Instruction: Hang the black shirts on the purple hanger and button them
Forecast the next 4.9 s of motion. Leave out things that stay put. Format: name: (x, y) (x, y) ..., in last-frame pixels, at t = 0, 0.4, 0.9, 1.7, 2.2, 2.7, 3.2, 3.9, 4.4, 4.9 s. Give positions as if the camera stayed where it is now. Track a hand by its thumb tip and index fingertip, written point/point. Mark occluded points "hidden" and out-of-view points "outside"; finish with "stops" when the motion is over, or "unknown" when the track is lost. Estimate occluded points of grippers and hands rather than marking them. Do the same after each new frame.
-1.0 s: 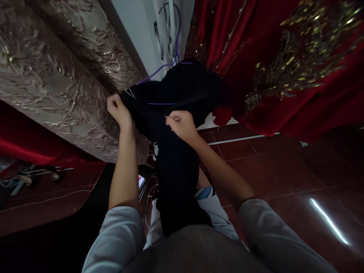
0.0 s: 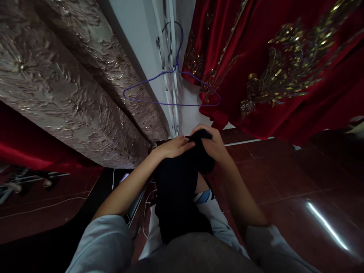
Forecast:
black shirt: (177, 174) (176, 168) (173, 155) (177, 149) (182, 138) (178, 137) (178, 139) (170, 159) (175, 143) (178, 138)
purple hanger: (173, 83) (173, 83) (173, 83) (184, 80) (178, 71) (176, 74) (164, 72) (140, 114) (164, 76) (168, 82)
left hand: (193, 144)/(190, 149) (179, 139)/(179, 126) (143, 138)/(146, 138) (156, 95)/(158, 91) (150, 85)/(145, 81) (145, 91)/(147, 90) (155, 84)/(162, 86) (123, 109)/(122, 102) (167, 135)/(167, 119) (179, 149)/(181, 147)
right hand: (200, 139)/(194, 138) (175, 126)/(161, 123) (183, 105)/(185, 110) (208, 117)/(208, 104) unknown

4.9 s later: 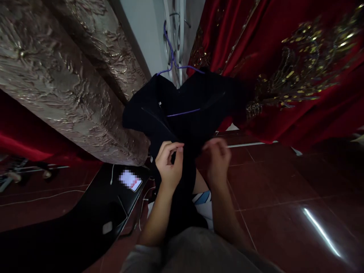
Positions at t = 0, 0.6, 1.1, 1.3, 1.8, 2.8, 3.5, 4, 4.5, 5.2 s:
black shirt: (181, 136) (179, 141) (177, 140) (175, 138) (176, 141) (175, 173) (173, 170) (175, 166) (173, 154) (178, 139)
left hand: (181, 148)/(184, 147) (174, 154)/(170, 153) (182, 156)/(182, 156) (185, 155)/(185, 154) (175, 101)/(173, 97) (179, 120)/(178, 120) (177, 136)/(182, 134) (158, 152)/(158, 148) (133, 126)/(132, 129) (148, 90)/(148, 90)
right hand: (214, 139)/(212, 144) (187, 152)/(190, 163) (185, 146)/(181, 153) (184, 107)/(179, 117) (176, 97)/(177, 110) (172, 131)/(174, 129) (180, 125)/(176, 129) (182, 122)/(175, 121) (192, 106)/(196, 113) (241, 90)/(240, 89)

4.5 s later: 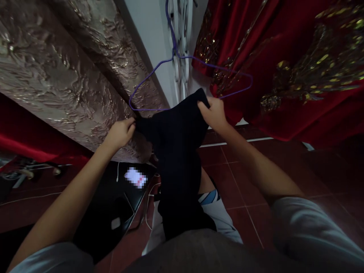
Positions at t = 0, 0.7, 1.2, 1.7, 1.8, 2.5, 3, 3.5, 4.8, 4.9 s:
black shirt: (179, 153) (184, 138) (181, 136) (184, 133) (185, 133) (182, 157) (180, 183) (180, 133) (183, 135) (183, 134)
purple hanger: (181, 74) (182, 63) (177, 63) (179, 60) (179, 59) (151, 88) (173, 150) (202, 48) (198, 59) (198, 59)
left hand: (136, 125)/(135, 127) (151, 85)/(151, 84) (145, 75)/(145, 69) (144, 84)/(148, 85) (145, 84)/(146, 89) (152, 86)/(146, 93) (201, 127)/(193, 117) unknown
right hand: (199, 101)/(203, 109) (257, 81)/(256, 80) (243, 74)/(238, 83) unknown

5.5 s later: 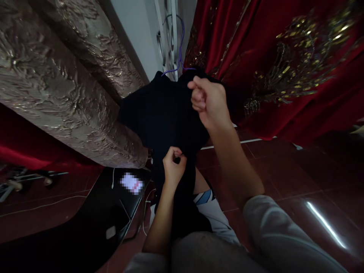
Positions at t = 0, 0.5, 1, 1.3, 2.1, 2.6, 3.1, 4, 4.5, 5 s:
black shirt: (173, 135) (176, 139) (182, 134) (182, 141) (184, 169) (184, 180) (181, 158) (184, 152) (186, 144) (184, 142)
purple hanger: (179, 73) (179, 73) (179, 73) (179, 73) (179, 73) (179, 73) (179, 73) (187, 74) (179, 68) (178, 71)
left hand: (183, 156)/(181, 154) (193, 199)/(194, 189) (190, 152)/(196, 144) (181, 97)/(180, 99) (165, 134)/(164, 135) (194, 132)/(201, 129) (144, 136)/(145, 130) (149, 95)/(157, 91) (144, 89)/(140, 81) (133, 99)/(136, 100)
right hand: (191, 81)/(187, 93) (182, 86)/(181, 103) (182, 97)/(180, 110) (184, 103)/(183, 115) (194, 136)/(194, 144) (185, 132)/(184, 132) (193, 108)/(199, 106) (212, 113)/(213, 99) (240, 81)/(237, 92) (256, 75)/(226, 95)

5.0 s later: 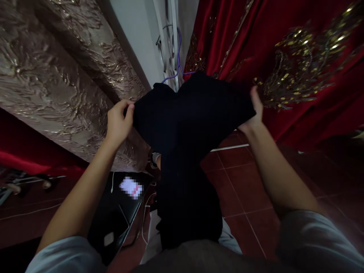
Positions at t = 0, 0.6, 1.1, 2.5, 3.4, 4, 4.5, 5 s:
black shirt: (183, 148) (183, 176) (178, 173) (180, 146) (175, 144) (181, 154) (186, 170) (184, 188)
purple hanger: (177, 79) (156, 109) (153, 121) (171, 85) stops
left hand: (134, 105)/(137, 106) (168, 118)/(166, 113) (136, 123)/(138, 116) (182, 161)/(176, 152) (185, 156)/(180, 155) (167, 98)/(162, 98) (149, 128)/(149, 135) (182, 129)/(183, 129)
right hand: (254, 82)/(226, 101) (190, 197)/(181, 176) (206, 118)/(206, 125) (186, 157)/(191, 160) (181, 101)/(179, 113) (176, 115)/(177, 124) (176, 142)/(177, 150) (175, 139)/(177, 140)

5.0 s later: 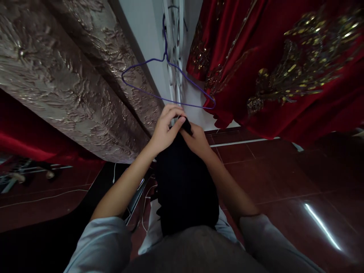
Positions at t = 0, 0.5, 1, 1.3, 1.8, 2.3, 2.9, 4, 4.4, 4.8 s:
black shirt: (185, 176) (183, 157) (180, 159) (179, 155) (185, 137) (182, 141) (183, 166) (181, 144) (184, 144) (180, 134)
purple hanger: (168, 76) (168, 76) (168, 76) (176, 79) (172, 68) (173, 68) (144, 108) (181, 66) (181, 71) (182, 75)
left hand: (185, 119)/(186, 119) (162, 132)/(157, 131) (139, 129)/(136, 131) (143, 89)/(143, 84) (141, 74)/(140, 81) (144, 86)/(144, 85) (148, 98)/(151, 101) (178, 130)/(182, 115) (176, 133)/(179, 128) (182, 140)/(183, 140)
right hand: (178, 129)/(180, 131) (184, 102)/(185, 103) (193, 101)/(203, 110) (193, 108)/(194, 113) (230, 74)/(231, 86) (252, 76)/(230, 79) (196, 123)/(189, 117) (210, 106)/(214, 64) (217, 109)/(218, 68) (187, 141)/(191, 144)

